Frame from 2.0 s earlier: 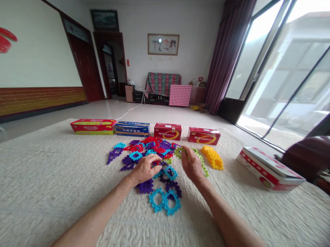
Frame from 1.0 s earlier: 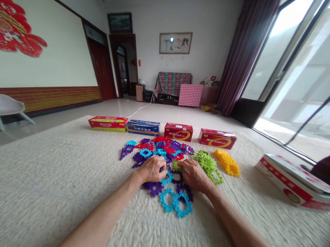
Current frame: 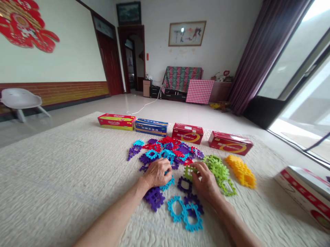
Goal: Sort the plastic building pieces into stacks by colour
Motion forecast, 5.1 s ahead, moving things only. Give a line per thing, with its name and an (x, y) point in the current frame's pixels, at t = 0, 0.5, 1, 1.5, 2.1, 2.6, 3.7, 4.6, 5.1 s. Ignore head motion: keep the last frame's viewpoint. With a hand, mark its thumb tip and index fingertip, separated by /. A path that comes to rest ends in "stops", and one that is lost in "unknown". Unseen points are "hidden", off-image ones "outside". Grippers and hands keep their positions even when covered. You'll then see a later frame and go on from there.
pile of purple, blue and red pieces: (164, 154) (164, 154) (161, 154) (162, 155) (157, 156) (155, 156) (153, 159) (151, 161) (159, 158)
blue square frame piece: (177, 208) (177, 208) (177, 208) (177, 208) (177, 208) hidden (186, 213) (156, 193) (140, 183)
blue square frame piece: (192, 217) (192, 217) (192, 217) (192, 217) hidden hidden (196, 224) (168, 205) (153, 194)
green building piece: (190, 172) (219, 167) hidden hidden hidden hidden hidden hidden hidden
left hand: (168, 171)/(168, 174) (169, 170)/(169, 174) (167, 166)/(171, 162) (163, 162)/(167, 154) (157, 157)/(160, 150) (157, 158)/(161, 151) (194, 233)/(196, 191) (170, 163)/(175, 154) (204, 156)/(209, 151)
right hand: (194, 171)/(189, 166) (222, 167)/(217, 163) (188, 156)/(186, 150) (178, 145)/(181, 145) (172, 140)/(169, 141) (164, 140)/(163, 138) (192, 184)/(188, 175) (184, 163)/(182, 157) (212, 157)/(208, 153)

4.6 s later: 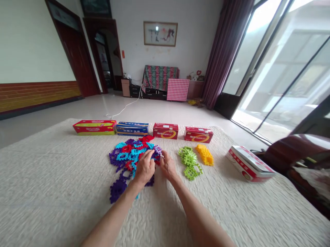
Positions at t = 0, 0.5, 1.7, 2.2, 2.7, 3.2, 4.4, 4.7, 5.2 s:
blue square frame piece: (140, 184) (125, 180) stops
blue square frame piece: (149, 188) (136, 183) stops
green square frame piece: hidden hidden (178, 151) (178, 151) (178, 151) (178, 151) (184, 145) stops
left hand: (151, 159)/(156, 150) (180, 148)/(184, 143) (177, 146)/(180, 145) (163, 147)/(165, 143) (170, 145)/(173, 142) (170, 145)/(173, 143) (170, 145)/(174, 143) (170, 145)/(173, 143) (167, 143)/(169, 140)
right hand: (164, 157)/(162, 152) (186, 148)/(183, 146) (185, 160)/(181, 157) (183, 161)/(179, 159) (184, 161)/(180, 159) (186, 152)/(186, 149) (188, 149)/(183, 143) (188, 150)/(183, 144) (181, 156)/(178, 157)

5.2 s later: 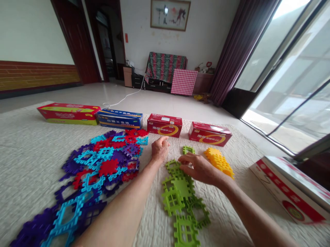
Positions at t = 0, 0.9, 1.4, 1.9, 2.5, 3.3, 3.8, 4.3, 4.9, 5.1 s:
green window piece: (176, 167) (193, 161) (196, 169) (190, 149) (190, 149) hidden hidden hidden hidden hidden
green square frame piece: (172, 167) (172, 167) (172, 167) (172, 167) (172, 167) (183, 152) (189, 150) (189, 149) hidden hidden
solid green square piece: (182, 188) (182, 188) (182, 188) (182, 188) (182, 188) (182, 188) (182, 188) (184, 189) (190, 152) (190, 147)
right hand: (184, 165)/(179, 165) (197, 156)/(196, 156) (205, 175)/(195, 171) (194, 154)/(189, 148) (186, 167)/(175, 161) (190, 157)/(181, 153) (195, 154)/(188, 148) (190, 200)/(175, 181) (195, 160)/(188, 147) (195, 152)/(191, 143)

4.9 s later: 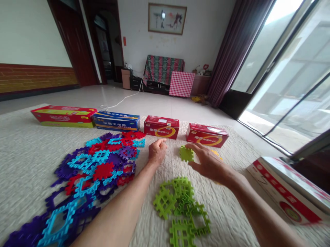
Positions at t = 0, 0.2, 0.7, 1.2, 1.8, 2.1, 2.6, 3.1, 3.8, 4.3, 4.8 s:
solid green square piece: (187, 154) (187, 149) (188, 151) (185, 151) (184, 151) (185, 149) (188, 147) (188, 147) (188, 147) (188, 147) hidden
green lattice piece: (183, 187) (183, 187) (183, 187) (183, 187) (183, 187) (183, 187) (183, 187) (183, 186) (190, 172) (189, 157) (189, 147)
right hand: (192, 162)/(185, 149) (192, 153)/(188, 144) (187, 156)/(182, 144) (180, 156)/(181, 141) (181, 153)/(181, 143) (183, 153)/(182, 142) (190, 182)/(180, 173) (190, 183)/(182, 182) (195, 168)/(192, 166) (194, 164)/(188, 158) (191, 150)/(187, 144)

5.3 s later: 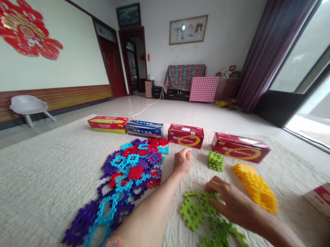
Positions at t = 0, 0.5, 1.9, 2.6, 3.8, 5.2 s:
green window piece: (210, 201) (212, 202) (216, 160) stops
green arch frame piece: (193, 200) (193, 200) (193, 200) (196, 202) (218, 168) (220, 168)
green window piece: (191, 213) (191, 213) (191, 213) (191, 213) (191, 213) (204, 186)
left hand: (188, 155)/(193, 151) (192, 157)/(199, 155) (191, 157)/(196, 154) stops
right hand: (215, 200)/(208, 196) (219, 202)/(213, 199) (217, 177)/(211, 170) (202, 198)/(196, 195) (225, 166)/(223, 163) (207, 192)/(200, 179)

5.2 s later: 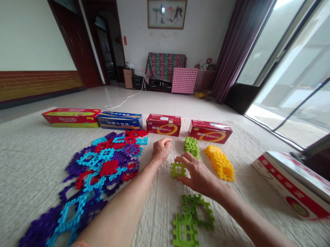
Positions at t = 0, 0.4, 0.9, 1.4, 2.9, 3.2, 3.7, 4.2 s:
green window piece: (178, 169) (190, 156) (192, 153) (192, 154) (195, 156) stops
green round-hole piece: (203, 213) (203, 213) (203, 213) (203, 213) (206, 203) (213, 182) (209, 184) (204, 172)
left hand: (167, 143)/(171, 140) (167, 144)/(172, 140) (167, 143)/(172, 141) (167, 144)/(171, 141) (171, 158)/(176, 157) stops
right hand: (181, 174)/(175, 164) (193, 156)/(187, 154) (197, 153)/(192, 148) (196, 154)/(190, 150) (210, 199)/(197, 188) (219, 181)/(211, 173) (211, 192)/(204, 176) (204, 178)/(199, 163)

